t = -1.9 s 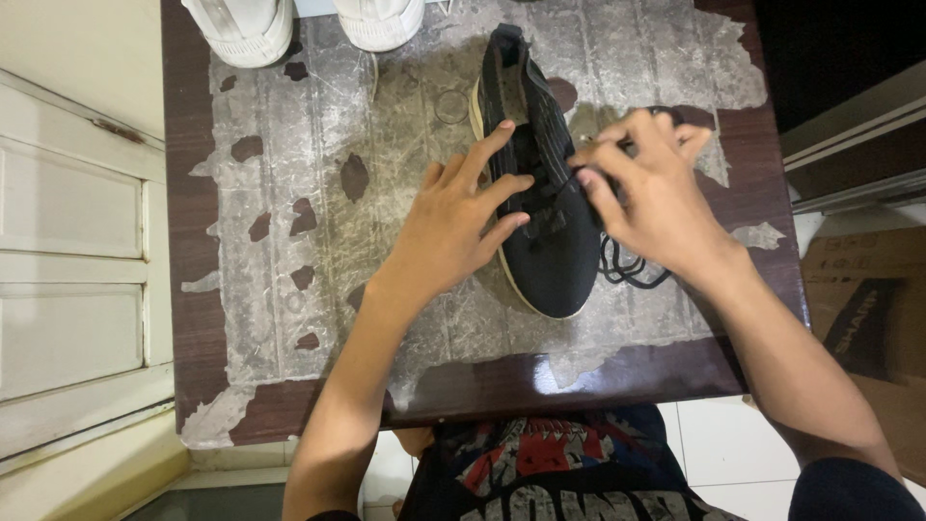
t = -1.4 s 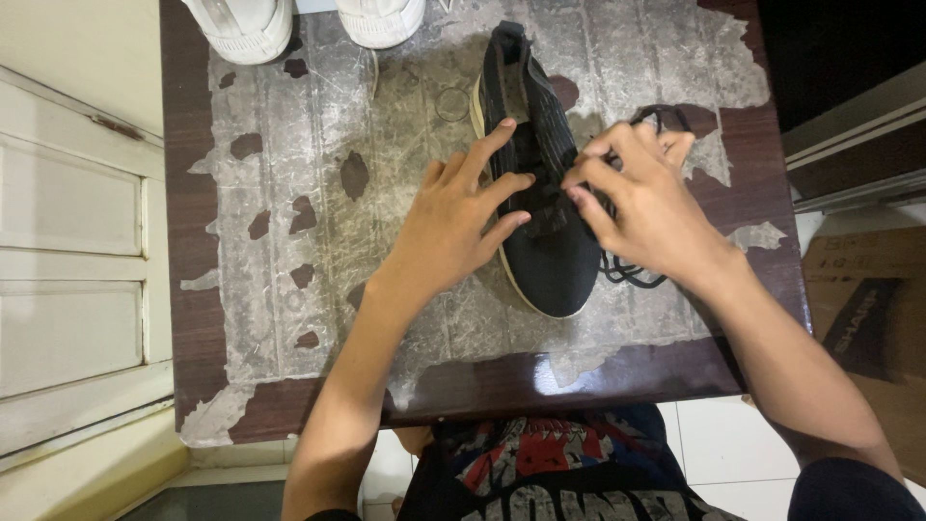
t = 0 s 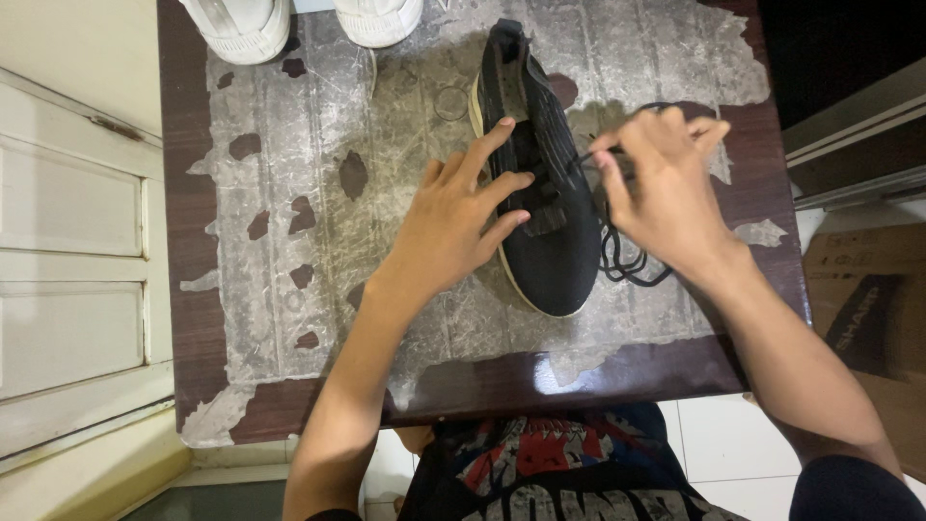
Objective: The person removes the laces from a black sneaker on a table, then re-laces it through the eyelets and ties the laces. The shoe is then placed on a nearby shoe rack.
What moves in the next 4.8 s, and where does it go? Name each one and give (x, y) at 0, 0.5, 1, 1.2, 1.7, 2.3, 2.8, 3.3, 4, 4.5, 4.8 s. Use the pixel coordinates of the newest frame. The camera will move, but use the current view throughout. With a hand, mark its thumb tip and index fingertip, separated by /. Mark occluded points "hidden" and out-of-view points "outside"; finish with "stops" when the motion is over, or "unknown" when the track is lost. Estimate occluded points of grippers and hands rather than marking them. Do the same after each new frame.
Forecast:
black shoelace: (618, 224) (623, 205) (625, 199) (627, 205) (622, 224) (620, 228) (595, 206) (595, 206) (590, 209) (593, 199) (542, 208)
left hand: (522, 221)/(523, 183) (545, 215)/(544, 187) (527, 204)/(534, 187) (522, 201)/(525, 190) (535, 201)/(539, 191) (532, 196)/(530, 178) (540, 200)/(529, 177) (538, 201)/(526, 165) (547, 206)/(541, 169) (520, 185)/(514, 164) (471, 150)/(459, 130)
right hand: (602, 160)/(602, 158) (570, 197)/(576, 188) (580, 205)/(574, 194) (577, 220)/(578, 224) (609, 157)/(628, 150) (617, 159)/(624, 152) (564, 200)/(570, 187) (565, 195)/(567, 179) (558, 208)/(562, 198) (569, 192)/(572, 155) (527, 234)/(514, 173)

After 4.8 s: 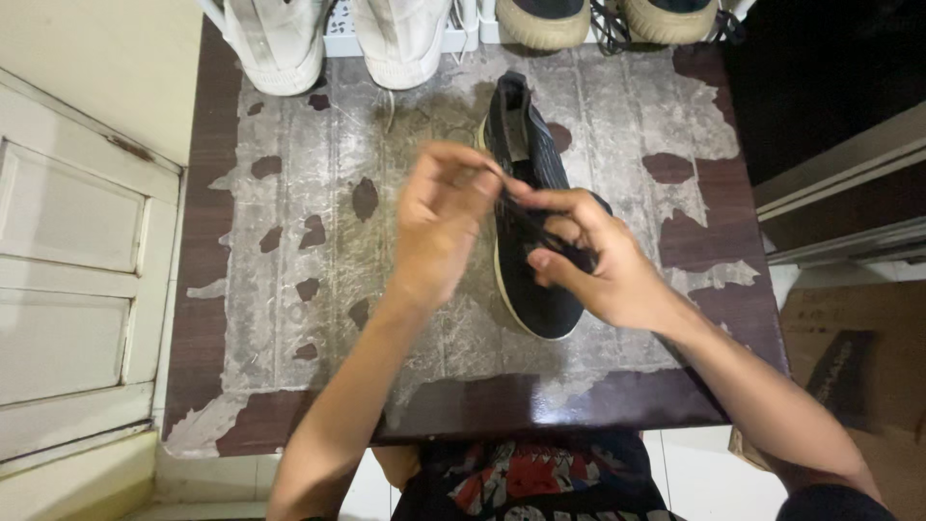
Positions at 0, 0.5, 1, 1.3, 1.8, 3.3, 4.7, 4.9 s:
black shoelace: (550, 236) (527, 215) (495, 261) (497, 272) (525, 220) (472, 202) (627, 161) (627, 161)
left hand: (492, 180)/(482, 162) (339, 125)/(317, 108) (427, 146)/(415, 132) (447, 158)/(436, 144) (468, 167)/(460, 152) (460, 163)/(453, 133) (514, 265)/(497, 232) (509, 261)/(498, 230)
right hand: (535, 259)/(525, 204) (613, 238)/(606, 228) (579, 292)/(562, 284) (599, 271)/(590, 287) (573, 139)/(582, 188) (500, 239)/(484, 229) (565, 234)/(593, 216) (563, 221)/(592, 214)

